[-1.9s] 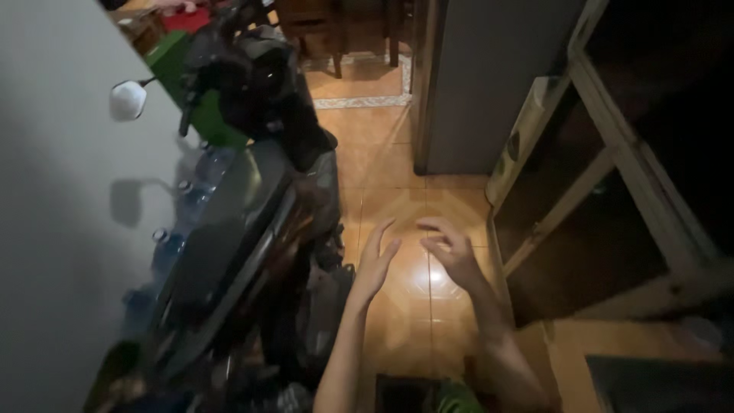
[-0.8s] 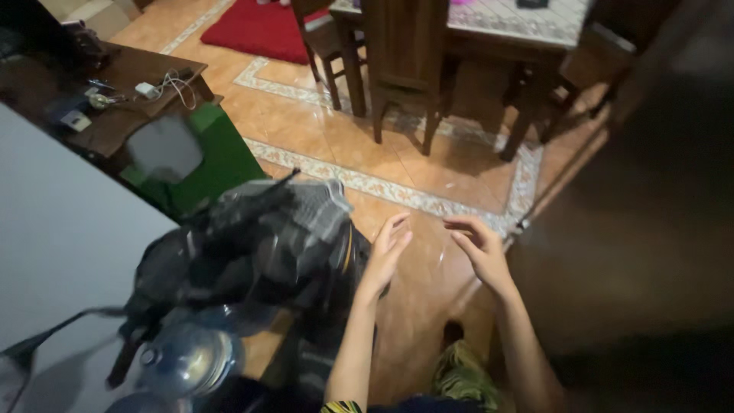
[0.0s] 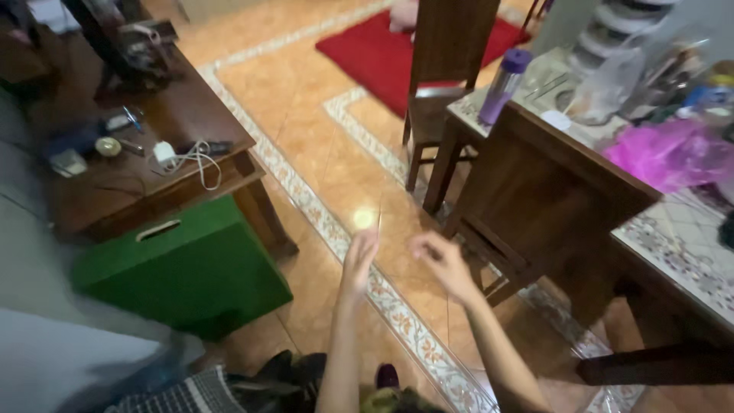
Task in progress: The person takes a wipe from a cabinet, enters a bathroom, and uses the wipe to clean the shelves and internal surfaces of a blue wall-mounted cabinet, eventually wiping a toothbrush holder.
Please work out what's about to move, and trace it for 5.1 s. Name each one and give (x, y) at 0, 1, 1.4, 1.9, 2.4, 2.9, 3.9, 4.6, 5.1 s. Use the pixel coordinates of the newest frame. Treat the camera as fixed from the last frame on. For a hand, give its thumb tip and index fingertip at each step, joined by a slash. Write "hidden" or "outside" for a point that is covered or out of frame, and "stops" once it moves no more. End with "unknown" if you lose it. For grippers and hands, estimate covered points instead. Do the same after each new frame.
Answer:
left hand: (374, 244)/(373, 230) (266, 7)/(261, 5) outside outside outside outside outside outside outside
right hand: (414, 253)/(408, 247) outside outside outside outside outside outside outside outside

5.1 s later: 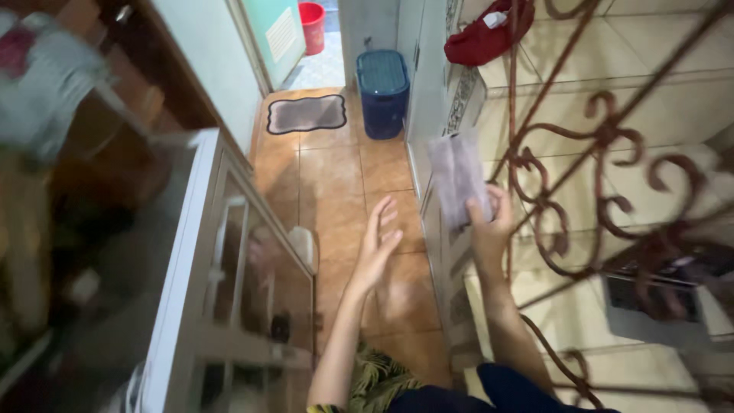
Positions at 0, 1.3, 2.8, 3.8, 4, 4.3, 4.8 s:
folded grey cloth: (460, 178) (517, 40) (517, 40) (517, 40) hidden hidden hidden
white tissue wipe: (494, 19) outside outside (503, 8) (503, 8) hidden hidden
left hand: (403, 231)/(388, 196) outside outside outside outside outside outside
right hand: (472, 201)/(481, 187) outside outside outside outside outside outside

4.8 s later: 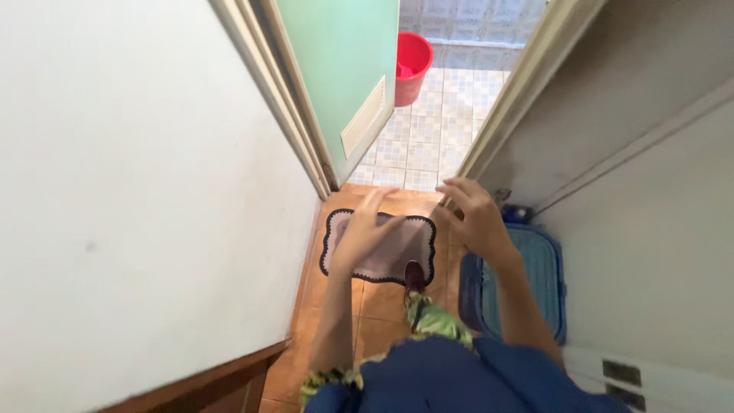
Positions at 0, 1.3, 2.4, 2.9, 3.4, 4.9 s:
left hand: (402, 217)/(395, 188) outside outside outside outside outside
right hand: (439, 210)/(442, 189) outside outside outside outside outside

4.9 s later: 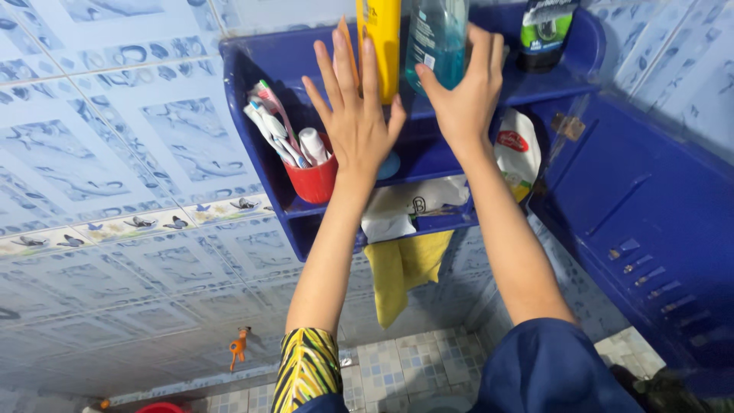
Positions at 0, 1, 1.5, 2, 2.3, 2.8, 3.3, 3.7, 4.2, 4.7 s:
spray bottle of blue cleaner: (437, 44) (518, 237) (528, 228) (500, 149) (483, 81) (454, 64) hidden hidden hidden hidden
left hand: (396, 94)/(364, 43) (543, 273)/(500, 201) (563, 266)/(514, 190) (484, 211)/(442, 138) (451, 174)/(412, 112) (431, 198)/(397, 140) (262, 378)/(214, 358) outside outside unknown
right hand: (422, 67)/(459, 29) (571, 278)/(593, 249) (551, 288)/(564, 246) (485, 204)/(518, 153) (477, 87)/(530, 31) (441, 106)/(495, 61) (265, 395)/(239, 365) outside outside unknown

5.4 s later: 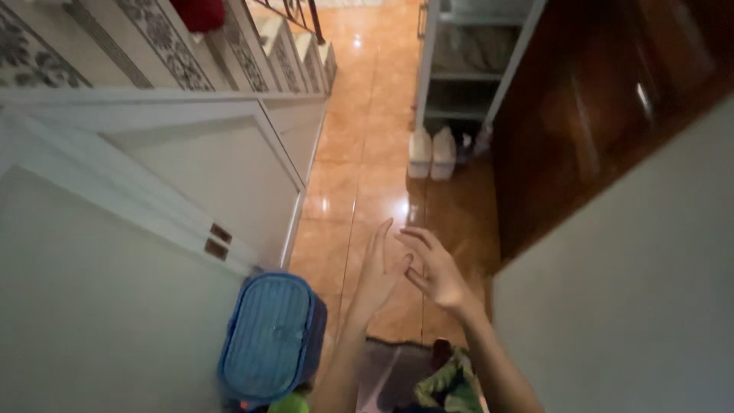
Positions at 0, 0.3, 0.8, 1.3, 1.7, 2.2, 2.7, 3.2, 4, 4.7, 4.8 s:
white tissue wipe: hidden hidden outside outside outside outside outside outside (317, 19) (403, 59) (401, 60)
left hand: (409, 258)/(390, 220) (409, 178)/(384, 152) (315, 73)/(288, 62) outside outside outside outside outside (273, 3)/outside (370, 50)/(373, 46) (367, 49)/(370, 42)
right hand: (404, 269)/(397, 235) (417, 184)/(403, 150) (318, 79)/(305, 57) outside outside outside outside outside outside (422, 4)/outside (426, 3)/outside

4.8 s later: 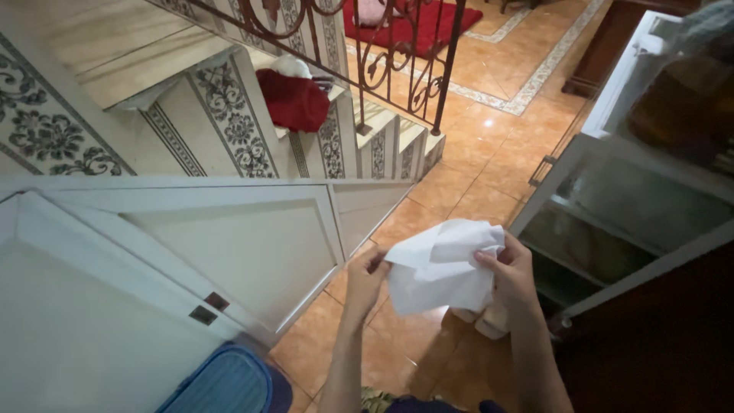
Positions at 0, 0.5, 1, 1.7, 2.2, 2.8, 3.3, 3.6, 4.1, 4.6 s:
white tissue wipe: (443, 266) (427, 336) outside outside (298, 345) (349, 257) (314, 243) (250, 282) outside outside
left hand: (388, 263)/(396, 255) (397, 363)/(393, 312) outside outside (244, 334)/(249, 324) (285, 243)/(246, 225) (262, 232)/(261, 229) (191, 286)/(185, 286) outside outside
right hand: (478, 255)/(481, 233) (422, 356)/(413, 328) outside outside (334, 334)/(329, 349) (335, 239)/(326, 231) (332, 198)/(300, 212) (257, 255)/(253, 232) outside outside

